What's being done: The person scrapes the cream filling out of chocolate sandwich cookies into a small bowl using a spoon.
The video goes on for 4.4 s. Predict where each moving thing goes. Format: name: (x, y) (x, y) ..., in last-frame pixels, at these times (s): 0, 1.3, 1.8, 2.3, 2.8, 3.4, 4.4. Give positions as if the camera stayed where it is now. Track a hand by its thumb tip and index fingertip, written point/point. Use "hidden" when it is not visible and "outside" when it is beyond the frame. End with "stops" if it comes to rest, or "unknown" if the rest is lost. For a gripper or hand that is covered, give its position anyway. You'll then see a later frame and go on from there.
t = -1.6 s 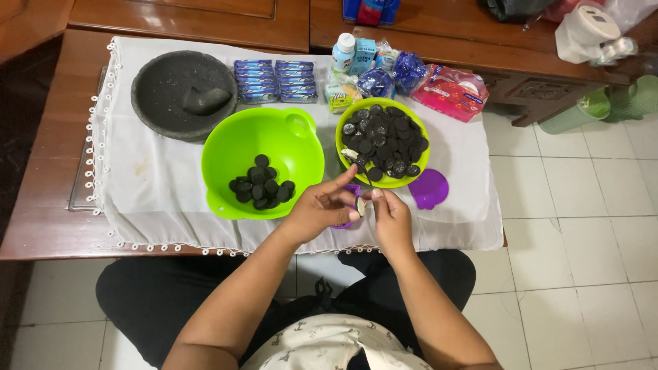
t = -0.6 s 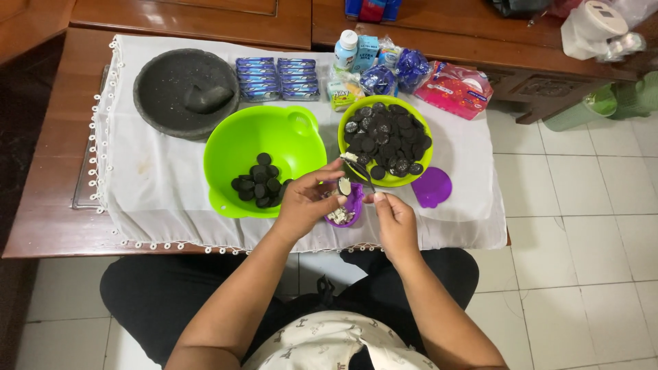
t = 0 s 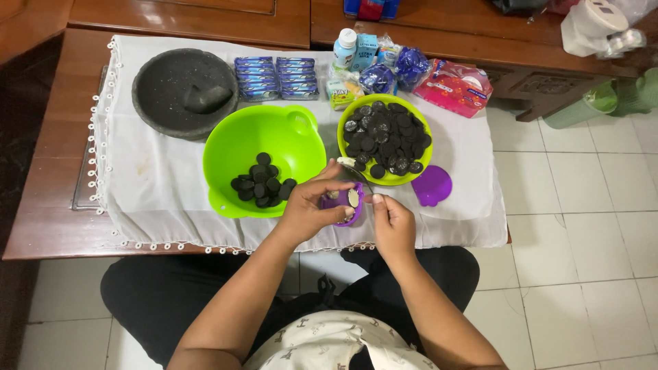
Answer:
metal spoon: (365, 181) (359, 189) (372, 179) (382, 179) (432, 172) (398, 172) (347, 175)
cookie half with cream: (353, 197) (337, 174) (350, 174) (367, 188) hidden hidden hidden
left hand: (347, 214)/(350, 184) (337, 182)/(333, 164) (348, 187)/(346, 166) (362, 199)/(361, 166) (389, 148)/(390, 128) (274, 177)/(265, 168) (332, 182)/(335, 178)
right hand: (375, 197)/(367, 200) (373, 210)/(361, 210) (382, 197)/(370, 196) (393, 197)/(383, 195) (435, 191)/(422, 194) (407, 190)/(393, 194) (344, 196)/(346, 186)

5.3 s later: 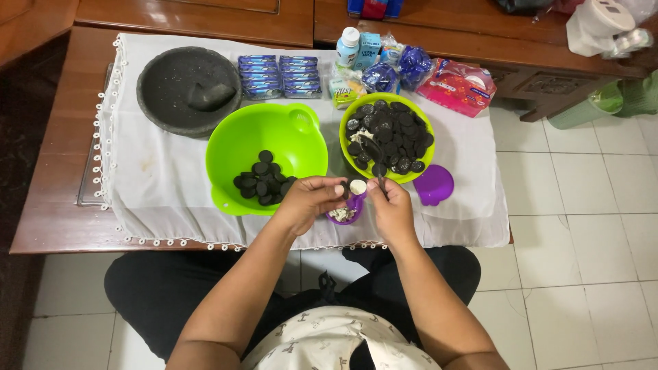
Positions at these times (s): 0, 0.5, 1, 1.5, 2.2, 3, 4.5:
metal spoon: (376, 164) (432, 158) (401, 155) (359, 172) (353, 179) (352, 184) (362, 183)
cookie half with cream: (358, 187) (407, 178) (379, 181) (326, 163) (330, 167) (326, 162) (332, 184)
plain dark cookie half: (343, 187) (380, 147) hidden hidden hidden hidden hidden
left hand: (338, 189)/(344, 182) (384, 155)/(378, 142) (368, 183)/(377, 173) (327, 176)/(323, 157) (331, 178)/(324, 161) (331, 175)/(322, 159) (332, 194)/(328, 174)
right hand: (370, 184)/(366, 187) (417, 178)/(416, 183) (391, 180)/(388, 184) (370, 191)/(360, 197) (361, 197)/(352, 199) (368, 204)/(358, 205) (375, 202)/(366, 204)

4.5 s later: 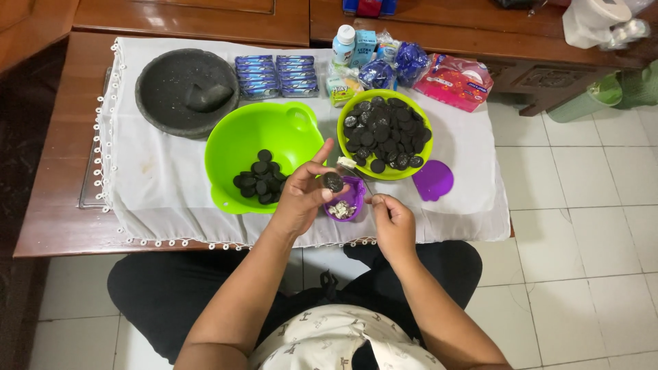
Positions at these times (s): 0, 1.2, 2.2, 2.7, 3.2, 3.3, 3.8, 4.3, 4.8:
metal spoon: (362, 181) (363, 209) (375, 206) (376, 210) (396, 190) (405, 180) (401, 180) (360, 170) (328, 166)
cookie half with cream: (332, 182) (349, 197) (327, 209) (335, 203) (364, 179) (376, 154) hidden hidden hidden
left hand: (331, 192)/(328, 172) (350, 198)/(351, 198) (331, 219)/(328, 206) (331, 204)/(334, 199) (365, 188)/(361, 179) (379, 163)/(370, 153) (270, 162)/(266, 155) (278, 165)/(271, 157) (320, 171)/(324, 174)
right hand: (375, 199)/(366, 202) (378, 222)/(375, 230) (393, 218)/(386, 212) (392, 221)/(389, 219) (405, 209)/(398, 206) (413, 203)/(406, 199) (409, 202)/(402, 199) (362, 195)/(356, 194) (329, 184)/(329, 174)

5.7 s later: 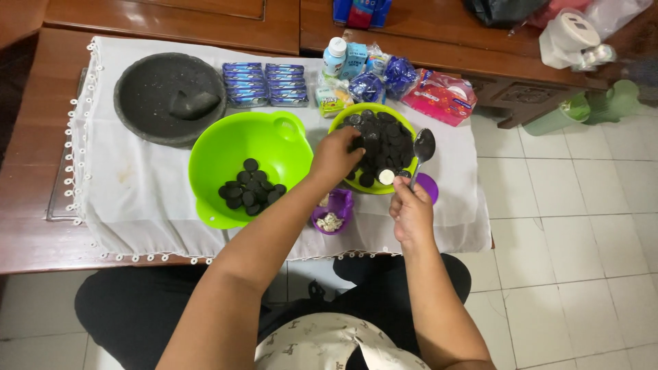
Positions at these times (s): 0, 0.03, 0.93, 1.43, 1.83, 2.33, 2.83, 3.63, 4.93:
metal spoon: (418, 162) (420, 162) (330, 195) (331, 194) (334, 193) (346, 189) (365, 188) (390, 177) (326, 176)
cookie half with cream: (387, 177) (388, 178) (303, 180) (316, 187) (320, 187) (322, 185) (336, 190) hidden hidden
left hand: (362, 152)/(355, 135) (363, 148)/(357, 129) (305, 191)/(298, 172) (318, 199)/(311, 183) (323, 200)/(316, 184) (323, 198)/(316, 179) (337, 203)/(331, 186) (265, 161)/(253, 154) (314, 186)/(315, 178)
right hand: (396, 179)/(397, 181) (398, 180)/(399, 181) (344, 210)/(334, 215) (346, 213)/(336, 216) (350, 212)/(339, 214) (358, 213)/(347, 216) (375, 211)/(363, 214) (395, 202)/(382, 204) (326, 200)/(327, 185)

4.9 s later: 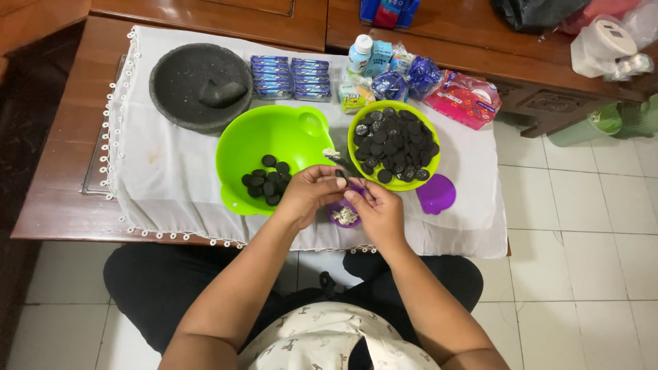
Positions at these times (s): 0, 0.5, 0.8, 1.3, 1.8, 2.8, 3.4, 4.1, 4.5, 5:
metal spoon: (351, 171) (392, 163) (408, 155) (383, 178) (389, 179) (368, 184) (359, 189) (369, 187) (379, 181) (427, 176)
cookie half with cream: (340, 177) (348, 188) (358, 192) (349, 179) (367, 189) (345, 165) (339, 174) (350, 181) (360, 190) hidden
plain dark cookie half: (343, 178) (365, 176) (389, 174) hidden hidden hidden hidden hidden hidden hidden
left hand: (338, 180)/(338, 172) (344, 190)/(351, 178) (358, 202)/(361, 182) (353, 191)/(349, 170) (369, 202)/(368, 183) (348, 177)/(341, 155) (343, 184)/(336, 167) (353, 194)/(348, 165) (361, 205)/(355, 171) (396, 182)/(397, 166)
right hand: (349, 194)/(351, 180) (374, 182)/(374, 179) (388, 179)/(390, 181) (394, 194)/(395, 187) (399, 193)/(401, 187) (378, 209)/(368, 204) (369, 210)/(360, 206) (377, 209)/(368, 206) (386, 203)/(376, 200) (429, 199)/(420, 199)

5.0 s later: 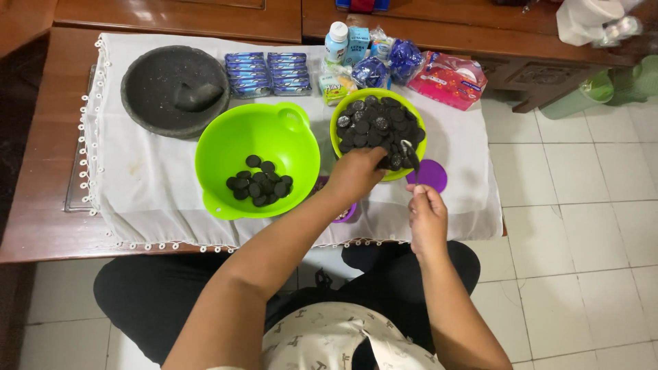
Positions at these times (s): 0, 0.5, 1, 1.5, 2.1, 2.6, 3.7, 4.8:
metal spoon: (414, 165) (422, 167) (388, 167) (348, 170) (389, 158) (424, 137) (347, 188) (359, 183)
cookie half with cream: hidden hidden hidden (336, 180) (349, 186) (343, 184) (325, 168) (343, 169)
cream-smudged dark cookie half: hidden hidden hidden (339, 181) (363, 176) (401, 151) stops
left hand: (384, 174)/(384, 156) (272, 144)/(274, 138) (255, 160)/(256, 154) (330, 179)/(333, 177) (343, 185)/(349, 179) (336, 185)/(345, 179) (323, 179)/(321, 162) (342, 179)/(343, 161)
right hand: (418, 189)/(409, 188) (423, 186)/(412, 188) (395, 187)/(384, 190) (344, 193)/(343, 181) (375, 179)/(374, 177) (410, 153)/(408, 153) (361, 206)/(351, 210) (371, 202)/(360, 205)

